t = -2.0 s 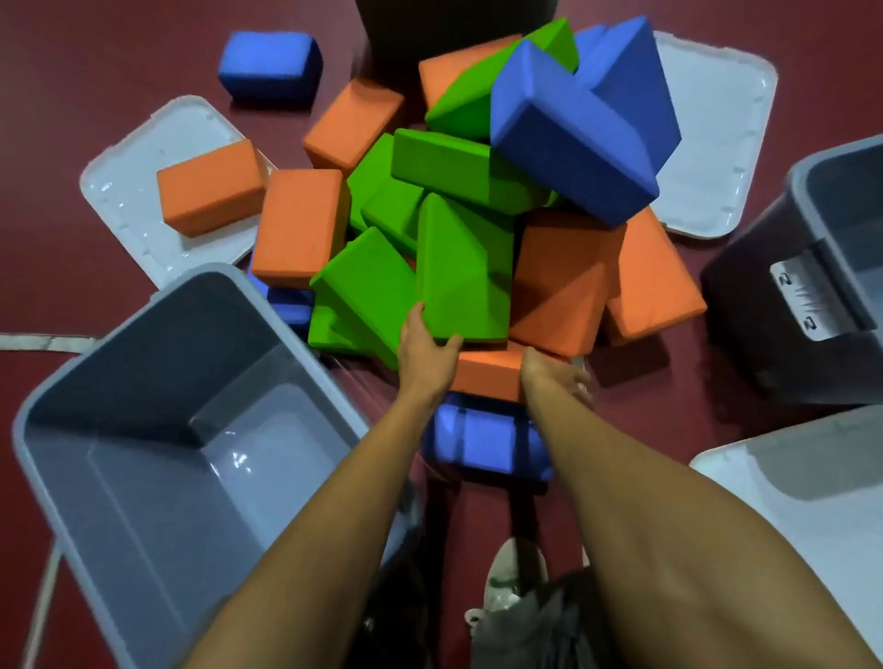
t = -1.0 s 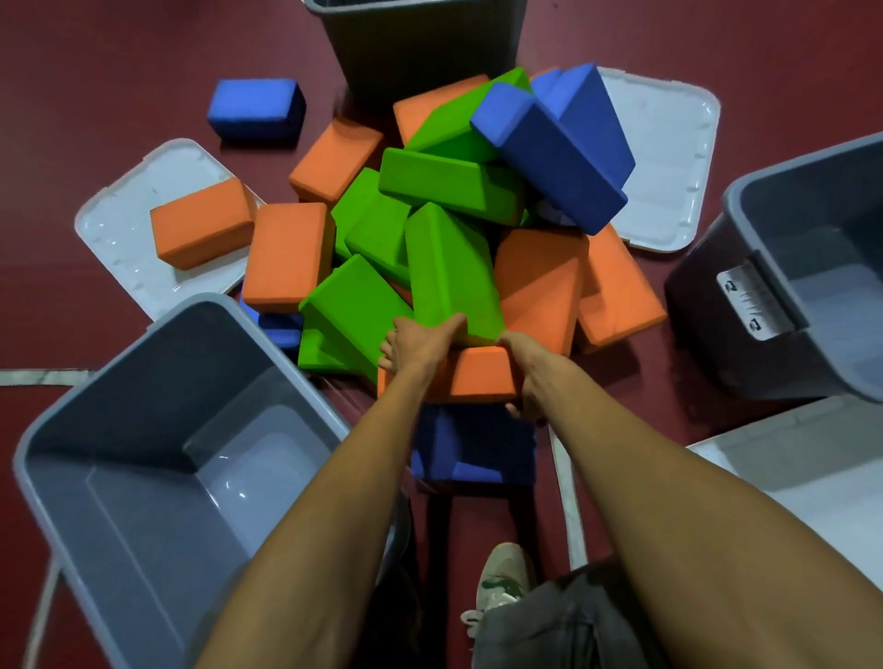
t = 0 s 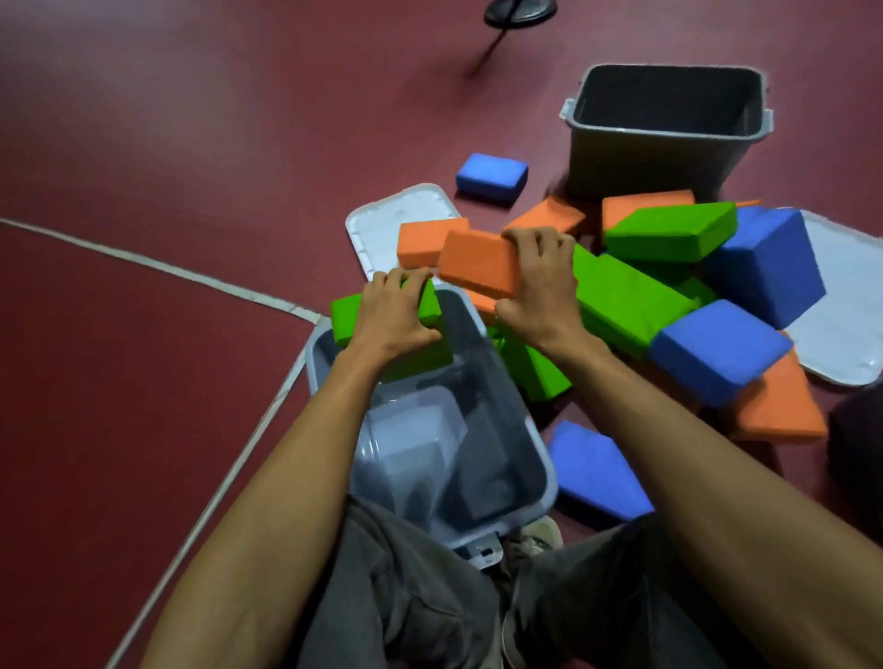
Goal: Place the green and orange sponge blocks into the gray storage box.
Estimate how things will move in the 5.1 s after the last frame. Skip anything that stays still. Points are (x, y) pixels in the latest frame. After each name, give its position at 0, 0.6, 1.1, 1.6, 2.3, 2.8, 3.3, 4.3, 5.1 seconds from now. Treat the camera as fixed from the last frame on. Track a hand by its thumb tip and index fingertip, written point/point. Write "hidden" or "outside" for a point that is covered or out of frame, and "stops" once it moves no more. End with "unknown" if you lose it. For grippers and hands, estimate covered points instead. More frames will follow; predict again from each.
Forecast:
green sponge block: (390, 328) (353, 374) (354, 355) (362, 360) stops
orange sponge block: (486, 265) (415, 326) (427, 341) (424, 345) (427, 343) (422, 340) (422, 344) (422, 342) (432, 338)
left hand: (435, 333)/(424, 275) (377, 375)/(368, 346) (382, 368)/(377, 317) (390, 371)/(387, 326) (384, 375)/(362, 334) (385, 377)/(368, 337) (386, 373)/(371, 332) (387, 372)/(368, 327) (498, 351)/(486, 309)
right hand: (506, 300)/(511, 242) (424, 326)/(410, 287) (457, 361)/(435, 320) (448, 354)/(436, 318) (449, 351)/(437, 318) (440, 338)/(428, 311) (448, 356)/(432, 317) (443, 345)/(425, 310) (498, 361)/(507, 330)

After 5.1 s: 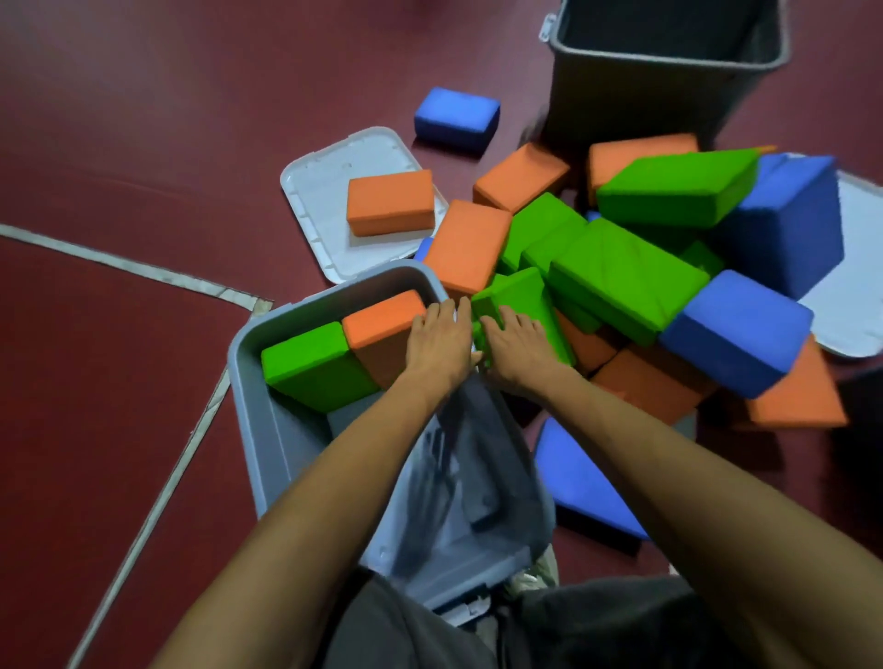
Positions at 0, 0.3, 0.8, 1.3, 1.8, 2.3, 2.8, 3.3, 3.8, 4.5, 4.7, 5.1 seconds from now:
green sponge block: (524, 310) (524, 310) (534, 330) (527, 343) (536, 307) (492, 246) (367, 284) (323, 407) (321, 390) (333, 388) stops
green sponge block: (628, 277) (628, 277) (628, 277) (628, 277) (609, 233) (612, 161) (467, 194) (393, 326) (405, 372) (405, 369) (402, 371) (402, 362)
left hand: (478, 354)/(460, 300) (548, 356)/(529, 307) (537, 307)/(512, 278) (535, 308)/(495, 309) (558, 286)/(509, 272) (516, 223)/(452, 190) (379, 294)/(316, 225) (319, 427)/(294, 358) (305, 418)/(294, 353) (325, 409)/(317, 356) (326, 415)/(317, 359) (314, 418)/(315, 368)
right hand: (479, 366)/(488, 324) (537, 361)/(566, 339) (624, 295)/(610, 329) (654, 298)/(638, 324) (612, 257)/(619, 257) (613, 192)/(670, 201) (454, 273)/(526, 187) (401, 365)/(404, 287) (418, 394)/(398, 335) (428, 368)/(404, 328) (429, 389)/(399, 328) (414, 362)/(401, 327)

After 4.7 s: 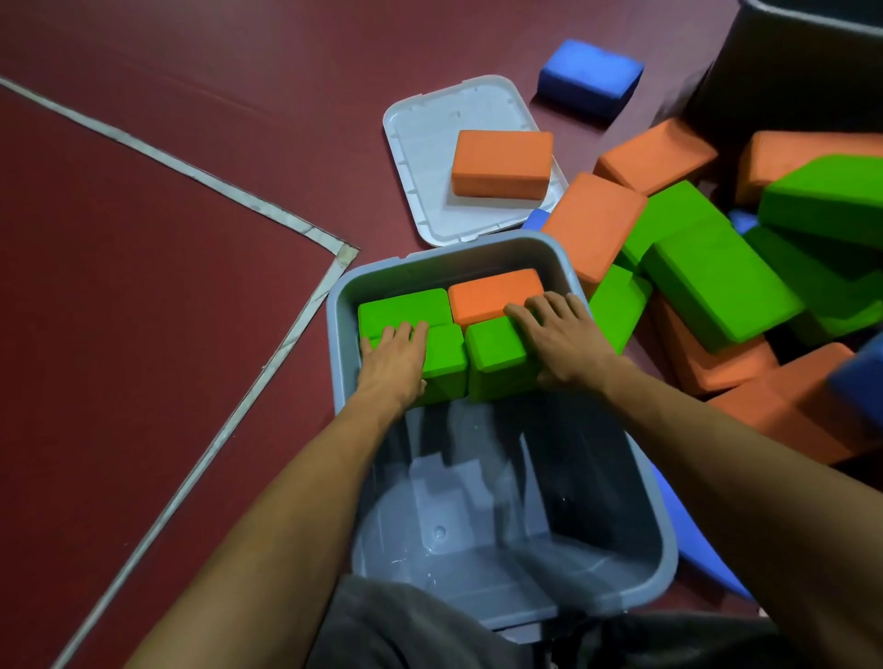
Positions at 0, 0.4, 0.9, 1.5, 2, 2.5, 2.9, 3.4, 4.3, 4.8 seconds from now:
green sponge block: (506, 355) (507, 344) (506, 345) (517, 340) stops
blue sponge block: (861, 379) (861, 379) (861, 379) (861, 379) (861, 379) (861, 379) (861, 379) (879, 369) (880, 347) (826, 296)
left hand: (422, 385)/(421, 323) (407, 386)/(416, 333) (403, 387)/(423, 333) (547, 357)/(537, 287) (813, 369)/(817, 249) outside outside outside outside outside
right hand: (540, 382)/(517, 307) (523, 347)/(516, 306) (524, 364)/(509, 298) (549, 355)/(569, 279) (783, 369)/(868, 280) outside outside outside outside outside

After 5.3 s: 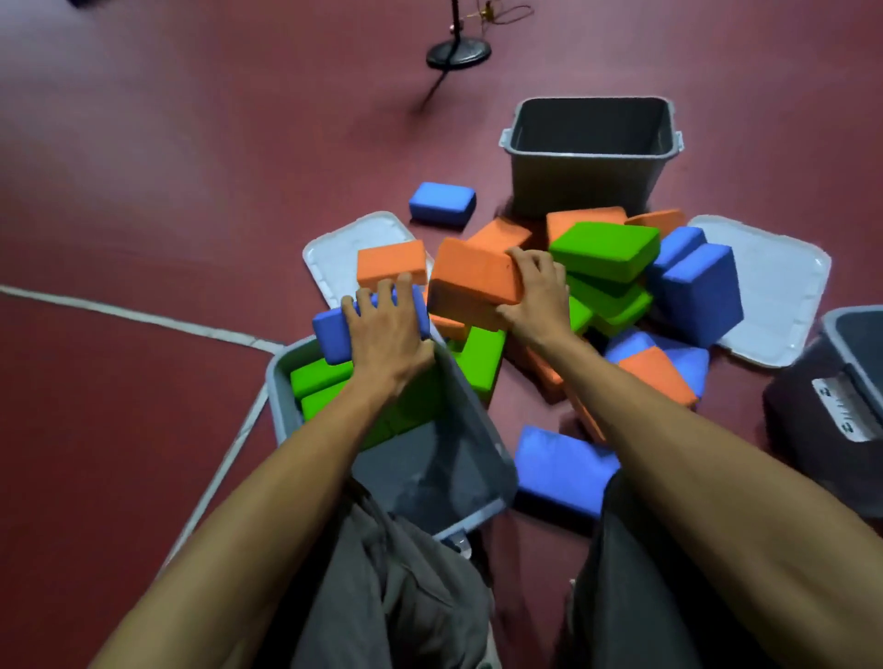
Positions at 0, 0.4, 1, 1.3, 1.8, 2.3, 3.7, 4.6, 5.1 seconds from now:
blue sponge block: (370, 326) (315, 404) (330, 433) (337, 436) (348, 430) stops
orange sponge block: (476, 283) (406, 380) (398, 399) (404, 406) (408, 401) stops
orange sponge block: (646, 386) (646, 386) (646, 386) (646, 386) (646, 386) (646, 386) (646, 386) (640, 382) (627, 334)
blue sponge block: (566, 472) (566, 472) (566, 472) (566, 472) (566, 472) (566, 472) (566, 472) (573, 472) (604, 427)
left hand: (423, 342)/(400, 290) (353, 418)/(340, 372) (351, 440)/(350, 401) (361, 449)/(356, 406) (367, 434)/(360, 396) (362, 439)/(361, 395) (631, 440)/(610, 415) (616, 406)/(591, 406) (622, 345)/(581, 342)
right hand: (497, 314)/(510, 255) (429, 387)/(421, 330) (427, 396)/(408, 365) (431, 404)/(418, 381) (437, 398)/(422, 376) (444, 415)/(423, 371) (596, 448)/(629, 459) (591, 441)/(611, 464) (604, 399)/(644, 393)

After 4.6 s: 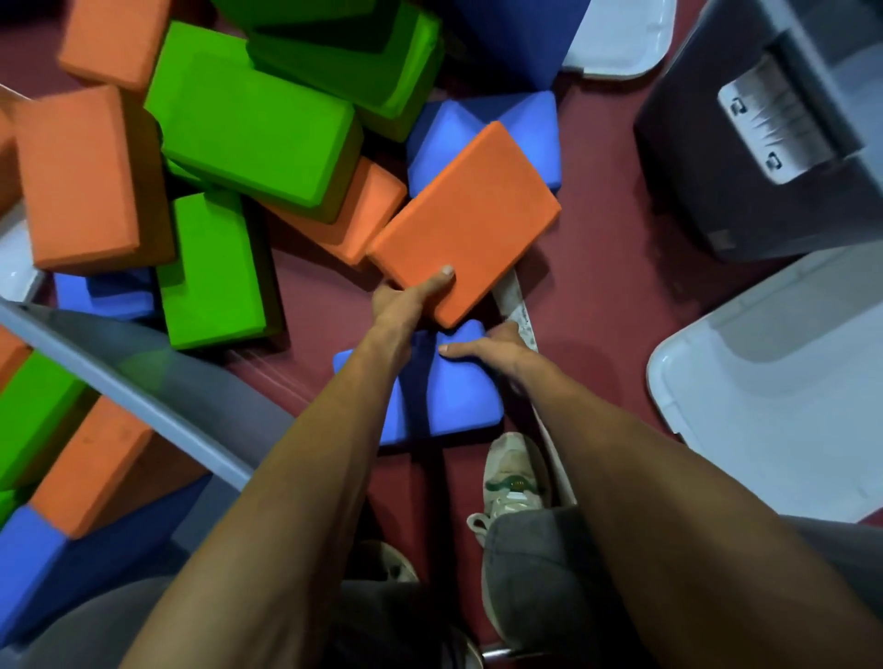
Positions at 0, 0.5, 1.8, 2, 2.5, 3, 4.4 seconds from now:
orange sponge block: (464, 223) (389, 173) hidden outside (54, 628) (159, 545) (183, 511)
blue sponge block: (430, 386) (422, 392) hidden hidden outside (17, 652) (122, 531)
left hand: (448, 273)/(418, 278) (384, 202)/(322, 214) unknown
right hand: (433, 348)/(476, 339) (406, 317)/(475, 248) unknown

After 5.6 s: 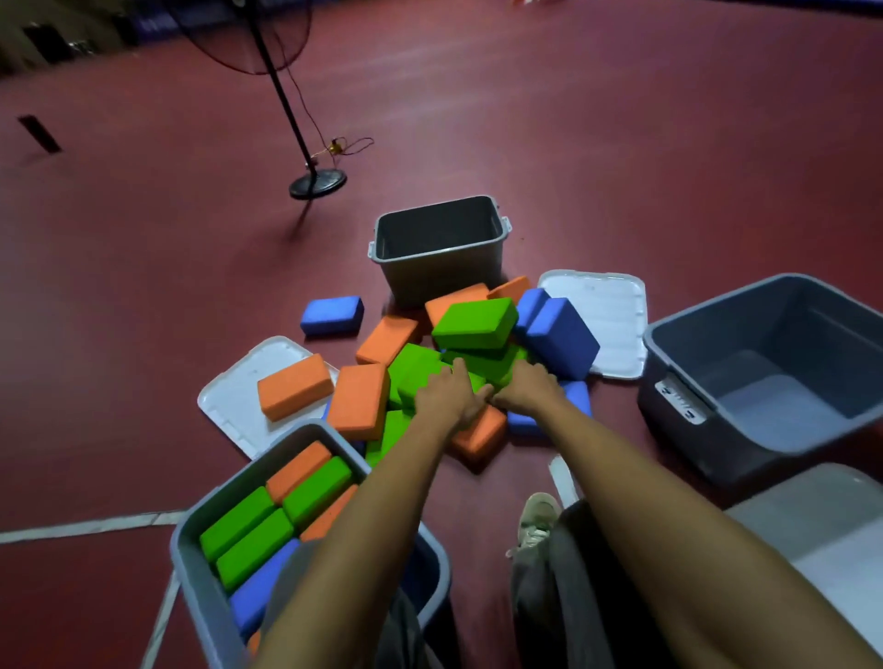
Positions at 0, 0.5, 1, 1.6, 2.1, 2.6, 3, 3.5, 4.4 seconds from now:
green sponge block: (430, 379) (430, 379) (430, 379) (446, 383) (467, 384) (424, 366) (287, 468) (273, 660) outside
blue sponge block: (555, 408) (555, 408) (555, 408) (554, 404) (558, 386) (501, 379) (424, 457) (352, 563) (386, 549)
left hand: (490, 386)/(457, 367) (488, 399)/(467, 408) (470, 404)/(439, 424) (464, 386)/(454, 409) (476, 388)/(451, 393) (425, 375)/(398, 343) (289, 465)/(276, 407) (305, 630)/(276, 573) (337, 663)/(311, 622)
right hand: (486, 398)/(511, 379) (497, 408)/(520, 408) (517, 403)/(527, 421) (533, 400)/(537, 419) (551, 374)/(582, 406) (481, 364)/(526, 357) (375, 439)/(405, 408) (327, 575)/(325, 530) (338, 625)/(342, 590)

